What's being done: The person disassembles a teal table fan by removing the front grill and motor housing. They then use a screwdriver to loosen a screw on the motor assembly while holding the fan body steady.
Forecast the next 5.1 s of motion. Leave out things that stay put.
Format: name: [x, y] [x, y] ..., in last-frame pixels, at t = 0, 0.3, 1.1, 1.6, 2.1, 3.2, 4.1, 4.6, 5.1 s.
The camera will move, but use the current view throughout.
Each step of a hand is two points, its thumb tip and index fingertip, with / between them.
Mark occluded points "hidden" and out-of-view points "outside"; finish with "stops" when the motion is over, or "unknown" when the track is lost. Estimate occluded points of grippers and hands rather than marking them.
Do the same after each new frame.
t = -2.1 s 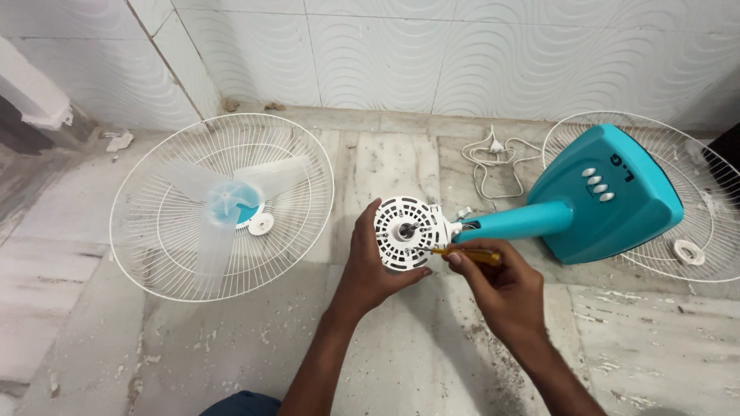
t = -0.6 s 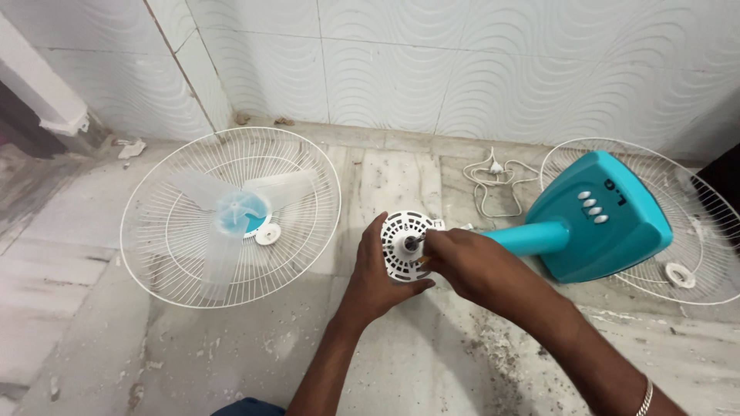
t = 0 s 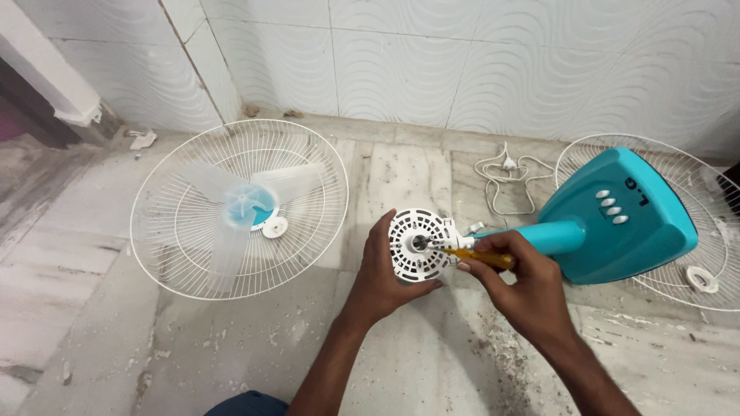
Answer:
yellow-handled screwdriver: [469, 254] [479, 271] [458, 274] [453, 270] [444, 257] [463, 272] stops
right hand: [466, 265]/[480, 245] [480, 279]/[488, 265] [458, 286]/[462, 265] [447, 278]/[456, 264] [440, 270]/[440, 259] [463, 279]/[467, 262] [458, 284]/[462, 266] [453, 279]/[462, 263] [455, 277]/[463, 262]

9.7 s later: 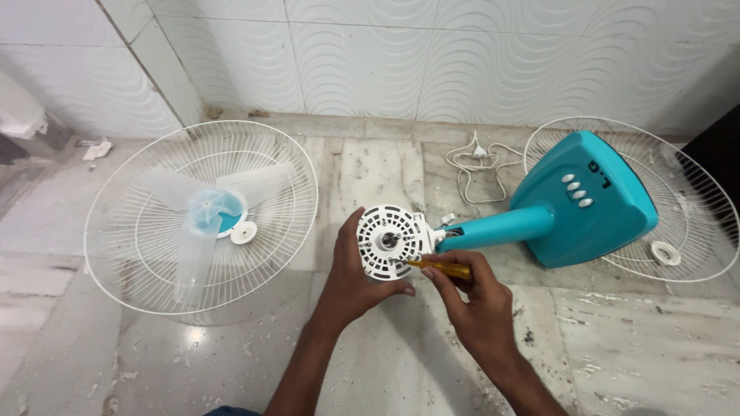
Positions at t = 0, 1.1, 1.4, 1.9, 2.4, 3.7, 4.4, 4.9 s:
right hand: [431, 275]/[440, 257] [400, 263]/[402, 254] [410, 282]/[390, 262] [437, 282]/[439, 270] [433, 281]/[441, 264] [423, 283]/[404, 271] [443, 275]/[450, 253] [434, 271]/[446, 258]

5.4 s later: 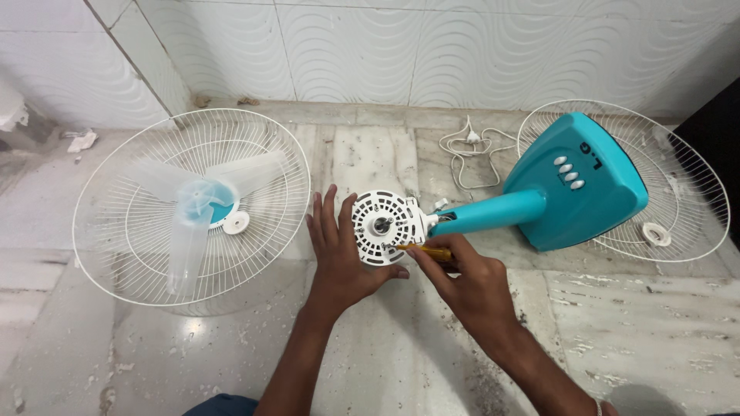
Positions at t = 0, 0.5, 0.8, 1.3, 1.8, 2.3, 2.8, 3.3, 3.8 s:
yellow-handled screwdriver: [420, 251] [407, 251] [399, 252] [428, 253] [423, 256] [405, 248] [420, 249] [434, 251] [424, 254]
right hand: [416, 257]/[430, 245] [408, 264]/[389, 245] [427, 269]/[406, 250] [425, 262]/[433, 245] [418, 263]/[430, 248] [393, 256]/[408, 245] [421, 257]/[393, 250] [437, 257]/[444, 244] [423, 262]/[430, 246]

